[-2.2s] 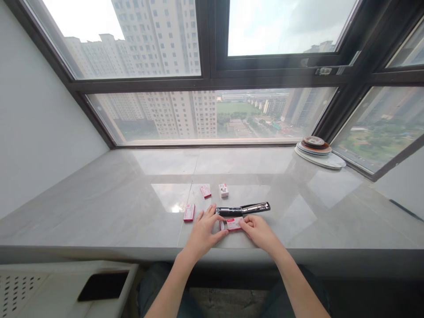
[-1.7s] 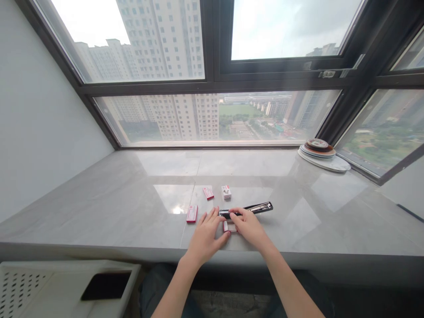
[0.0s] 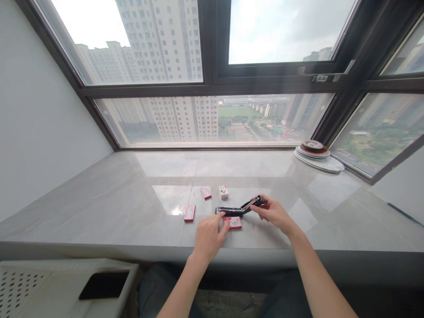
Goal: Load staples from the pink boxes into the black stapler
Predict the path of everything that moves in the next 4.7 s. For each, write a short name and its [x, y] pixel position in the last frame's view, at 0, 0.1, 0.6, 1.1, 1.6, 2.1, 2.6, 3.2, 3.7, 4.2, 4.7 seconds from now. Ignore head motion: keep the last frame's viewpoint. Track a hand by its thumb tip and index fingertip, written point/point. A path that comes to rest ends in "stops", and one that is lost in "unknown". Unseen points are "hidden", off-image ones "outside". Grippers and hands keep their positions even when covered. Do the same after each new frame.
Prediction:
black stapler: [240, 210] [236, 209] [229, 206] [231, 205] [242, 208] [227, 206] [186, 204] [181, 203] stops
pink staple box: [233, 223] [233, 223] [235, 225] hidden hidden hidden hidden hidden hidden [173, 211] [173, 211]
pink staple box: [206, 193] [206, 193] [206, 193] [206, 193] [211, 189] [212, 194] hidden hidden [167, 198] stops
small white patterned box: [223, 192] [223, 192] [223, 192] [223, 192] [224, 191] [219, 193] [180, 197] stops
left hand: [228, 221]/[227, 214] [229, 221]/[228, 214] [238, 229]/[235, 221] [203, 210]/[201, 205] [225, 200]/[216, 184] [222, 206]/[223, 195] [181, 206]/[184, 200] [175, 204]/[178, 198] [169, 204]/[172, 196] [223, 218]/[222, 203] [224, 217]/[223, 203]
right hand: [252, 207]/[253, 204] [242, 205]/[243, 202] [230, 208]/[233, 205] [234, 207]/[236, 204] [238, 202]/[239, 208] [226, 204]/[223, 204] [185, 204]/[186, 204] [181, 201]/[183, 202] [212, 201]/[213, 193] [237, 217]/[237, 202] [237, 216]/[238, 201]

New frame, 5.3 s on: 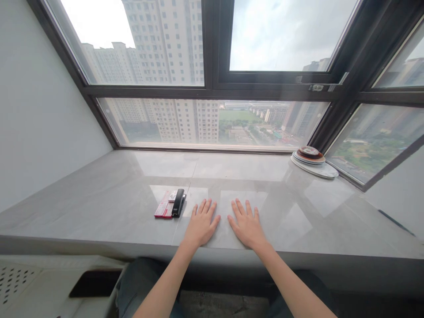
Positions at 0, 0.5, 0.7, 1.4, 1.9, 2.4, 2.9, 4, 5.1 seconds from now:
black stapler: [178, 202] [178, 202] [178, 202] [178, 202] [217, 200] [236, 200] stops
pink staple box: [168, 210] [168, 210] [168, 210] [168, 210] [168, 210] [168, 210] [173, 208] [232, 220] [238, 222]

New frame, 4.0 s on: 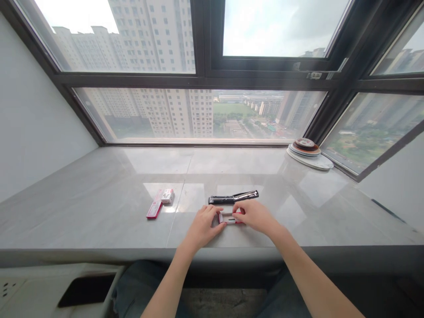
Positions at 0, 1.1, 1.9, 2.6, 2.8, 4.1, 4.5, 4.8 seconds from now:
black stapler: [233, 198] [233, 198] [232, 205] [236, 206] [228, 207] [230, 210] stops
pink staple box: [230, 217] [235, 220] [233, 221] [233, 221] [233, 221] [223, 220] [222, 225] [222, 225]
pink staple box: [154, 209] [154, 209] [154, 209] [154, 209] [154, 209] [154, 209] [154, 211] [190, 222]
left hand: [225, 223]/[226, 213] [217, 211]/[219, 208] [217, 214]/[216, 208] [218, 215]/[216, 208] [218, 216]/[216, 208] [223, 226]/[222, 205] [161, 214]/[150, 205] [194, 230]/[192, 214]
right hand: [237, 215]/[237, 215] [234, 222]/[233, 217] [223, 209]/[221, 204] [251, 203]/[248, 197] [233, 205]/[233, 200] [233, 208]/[232, 200] unknown

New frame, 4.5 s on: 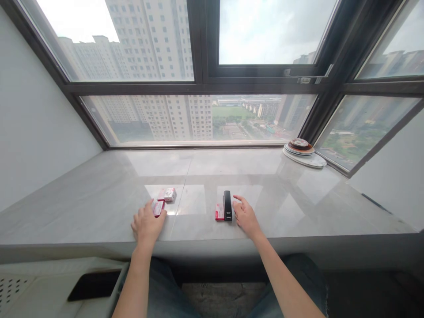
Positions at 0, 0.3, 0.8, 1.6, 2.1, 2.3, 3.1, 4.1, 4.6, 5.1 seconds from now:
black stapler: [227, 206] [227, 205] [227, 204] [227, 204] [227, 203] [227, 203] [227, 204] [274, 192] [282, 192] [282, 192]
pink staple box: [219, 212] [219, 212] [219, 212] [219, 212] [220, 214] [220, 214] [220, 216] [271, 204] [277, 203] [277, 203]
pink staple box: [158, 208] [191, 216] [221, 208] [222, 210] [222, 210] [222, 210] [220, 212] [271, 201] [277, 200] [277, 200]
pink staple box: [162, 194] [162, 194] [162, 194] [183, 213] [220, 208] [221, 207] [219, 207] [270, 196] [275, 195] [275, 195]
small white patterned box: [170, 194] [170, 194] [170, 194] [170, 194] [170, 194] [170, 194] [182, 194] [263, 185] [269, 186] [269, 186]
left hand: [165, 209]/[155, 202] [195, 223]/[193, 208] [227, 223]/[225, 203] [190, 218]/[185, 207] [230, 223]/[225, 202] [231, 224]/[226, 201] [184, 187]/[181, 191] [264, 181]/[256, 180] [243, 190]/[243, 187] [210, 210]/[208, 196]

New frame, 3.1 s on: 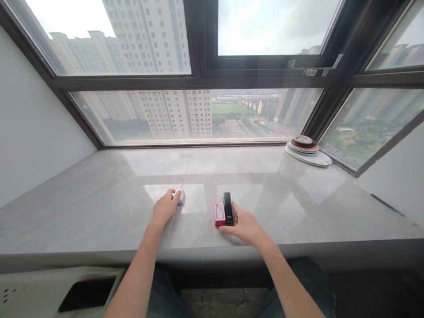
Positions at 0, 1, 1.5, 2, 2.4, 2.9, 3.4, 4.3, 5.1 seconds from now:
black stapler: [228, 208] [278, 194] [287, 194] stops
pink staple box: [220, 223] [275, 208] [281, 206] stops
pink staple box: [220, 220] [275, 204] [281, 202] stops
pink staple box: [219, 212] [274, 199] [279, 197] stops
small white patterned box: [180, 197] [266, 186] [273, 187] stops
left hand: [180, 190]/[177, 194] [268, 183]/[258, 181] [245, 193]/[245, 189] [209, 215]/[207, 200] [207, 214]/[206, 200] unknown
right hand: [224, 230]/[226, 207] [276, 211]/[272, 203] [292, 198]/[297, 184] [234, 217]/[238, 199] [235, 216]/[238, 199] [235, 216]/[239, 200] [235, 217]/[239, 200] [236, 218]/[239, 202] [284, 187]/[285, 194]

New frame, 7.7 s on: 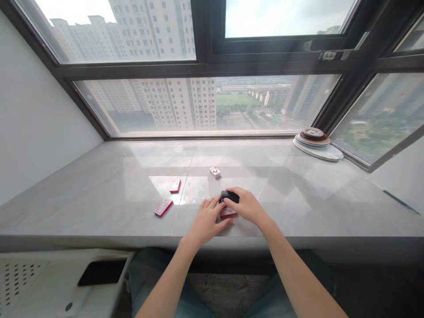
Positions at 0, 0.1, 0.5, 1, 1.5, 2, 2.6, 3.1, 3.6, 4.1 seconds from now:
black stapler: [230, 197] [224, 197] [238, 197] [238, 196] [238, 196] [238, 196] [238, 196] [234, 196] [226, 197] [227, 196]
pink staple box: [229, 213] [229, 213] [229, 213] [232, 211] [222, 213] [217, 214] [227, 214] [229, 212] [230, 214] [168, 209]
left hand: [231, 220]/[230, 203] [228, 220]/[227, 203] [221, 219]/[222, 206] [221, 219]/[221, 211] [220, 220]/[220, 207] [218, 218]/[218, 210] [219, 208]/[219, 218] [227, 208]/[226, 204] [233, 218]/[233, 214] [176, 209]/[173, 205]
right hand: [228, 200]/[226, 191] [220, 199]/[221, 194] [265, 191]/[258, 192] [237, 207]/[240, 215] [220, 197]/[221, 199] [220, 215]/[221, 218] [237, 209]/[241, 217] [242, 191]/[241, 187] [225, 198]/[227, 194] [225, 197]/[230, 195]

